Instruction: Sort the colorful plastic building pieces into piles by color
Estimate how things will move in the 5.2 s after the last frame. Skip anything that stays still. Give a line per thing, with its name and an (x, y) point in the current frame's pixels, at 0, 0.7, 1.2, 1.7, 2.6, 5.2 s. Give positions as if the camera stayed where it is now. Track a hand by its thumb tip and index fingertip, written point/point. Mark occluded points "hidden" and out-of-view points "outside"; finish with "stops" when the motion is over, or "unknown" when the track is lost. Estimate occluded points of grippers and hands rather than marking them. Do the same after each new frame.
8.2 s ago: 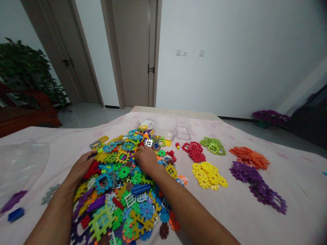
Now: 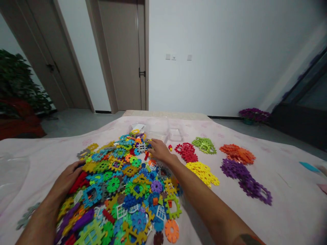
right hand: (149, 151)/(148, 143) (157, 146)/(155, 145) (154, 144)/(152, 145) (123, 165)/(122, 167) (132, 155)/(129, 154) (165, 184)/(162, 173)

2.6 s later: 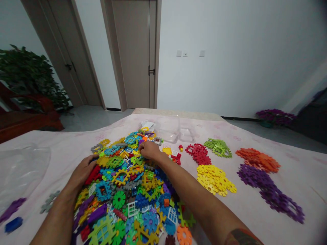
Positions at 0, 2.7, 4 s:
right hand: (142, 152)/(139, 151) (177, 186)/(173, 173) (175, 173)/(170, 173)

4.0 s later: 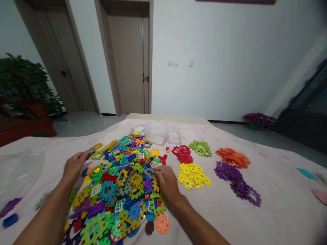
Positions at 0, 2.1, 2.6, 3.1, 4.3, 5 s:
heap of mixed-color plastic building pieces: (120, 189) (126, 183) (124, 189) (125, 187) (130, 184) (129, 182)
lime green plastic piece: hidden hidden (143, 147) (207, 145) hidden hidden
lime green plastic piece: hidden hidden hidden hidden (140, 146) (200, 143)
right hand: (158, 170)/(154, 170) (162, 143)/(160, 141) (143, 148)/(142, 144) (206, 142)/(209, 141) (140, 149)/(140, 146) (197, 141)/(198, 140)

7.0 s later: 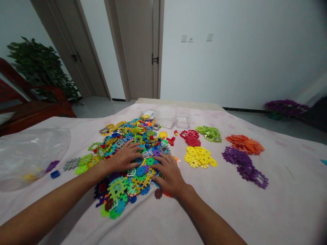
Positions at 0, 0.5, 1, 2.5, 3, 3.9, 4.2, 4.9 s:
yellow plastic gear piece: hidden hidden hidden (188, 156) (199, 159) (192, 154) (187, 149) hidden
left hand: (137, 160)/(142, 157) (115, 134)/(118, 131) (105, 140)/(106, 138) (104, 139)/(103, 140) unknown
right hand: (151, 179)/(151, 168) (151, 165)/(150, 165) (142, 156)/(140, 156) (183, 158)/(184, 151) (199, 161)/(198, 157) (193, 157)/(192, 154) (187, 155)/(187, 155) (146, 141)/(148, 135)

